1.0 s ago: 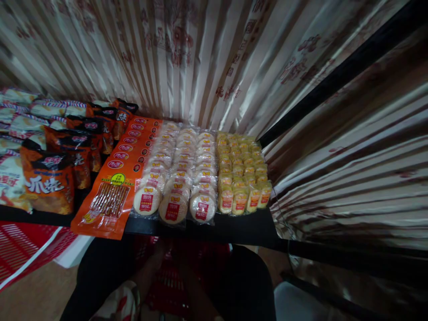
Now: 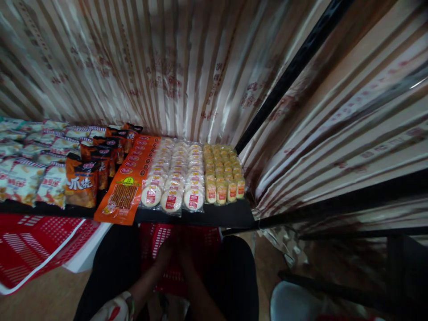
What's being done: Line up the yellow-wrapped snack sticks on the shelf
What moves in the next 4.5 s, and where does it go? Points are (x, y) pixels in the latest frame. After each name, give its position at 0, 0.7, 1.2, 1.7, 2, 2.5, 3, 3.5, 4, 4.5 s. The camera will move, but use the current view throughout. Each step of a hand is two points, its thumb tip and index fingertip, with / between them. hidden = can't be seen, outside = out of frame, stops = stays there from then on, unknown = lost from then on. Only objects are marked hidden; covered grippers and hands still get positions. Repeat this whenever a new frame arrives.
yellow-wrapped snack stick: hidden (179, 238) (185, 246) (193, 257) (198, 257) (199, 253) (201, 251) (205, 240) (209, 236) (211, 231)

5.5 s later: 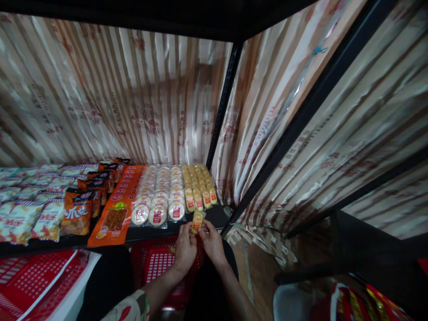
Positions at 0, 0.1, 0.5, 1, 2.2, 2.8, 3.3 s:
yellow-wrapped snack stick: (197, 222) (197, 221) (196, 218) (194, 213) stops
left hand: (190, 236)/(194, 225) (190, 235)/(193, 223) (191, 230)/(193, 219) (190, 224)/(191, 214) stops
right hand: (200, 229)/(199, 221) (200, 227)/(199, 220) (201, 224)/(200, 215) (198, 220)/(197, 211) stops

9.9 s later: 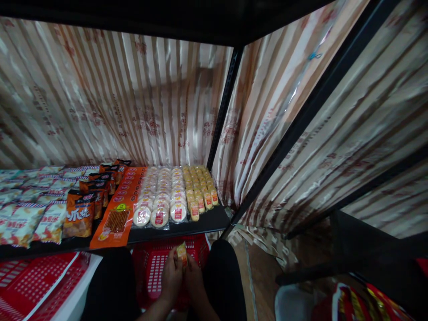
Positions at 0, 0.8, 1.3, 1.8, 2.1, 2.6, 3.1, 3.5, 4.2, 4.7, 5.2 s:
yellow-wrapped snack stick: (181, 255) (194, 242) (202, 237) (207, 223) (207, 215) (205, 209) (203, 207) stops
left hand: (177, 257)/(177, 249) (190, 247)/(190, 237) (199, 240)/(199, 232) (198, 232)/(202, 225) (196, 231)/(197, 219) (194, 230)/(193, 217) stops
right hand: (185, 261)/(180, 255) (196, 254)/(195, 244) (201, 249)/(204, 237) (205, 230)/(209, 221) (207, 221)/(210, 213) (204, 214)/(208, 207) stops

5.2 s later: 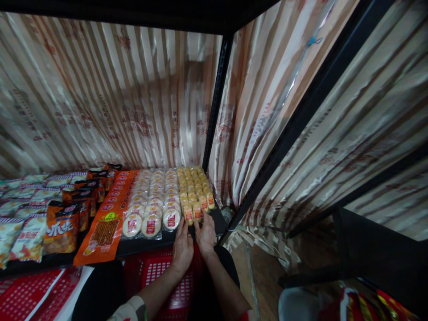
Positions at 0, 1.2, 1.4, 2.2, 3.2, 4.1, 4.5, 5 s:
left hand: (188, 236)/(188, 221) (193, 225)/(196, 209) (195, 224)/(198, 209) (207, 216)/(209, 201) (211, 216)/(214, 205) (208, 223)/(214, 213) (203, 226)/(208, 218) (189, 229)/(194, 214)
right hand: (198, 220)/(201, 210) (202, 224)/(203, 212) (203, 224)/(204, 213) (214, 217)/(218, 205) (214, 214)/(218, 205) (214, 218)/(218, 205) (210, 224)/(213, 212) (193, 226)/(193, 213)

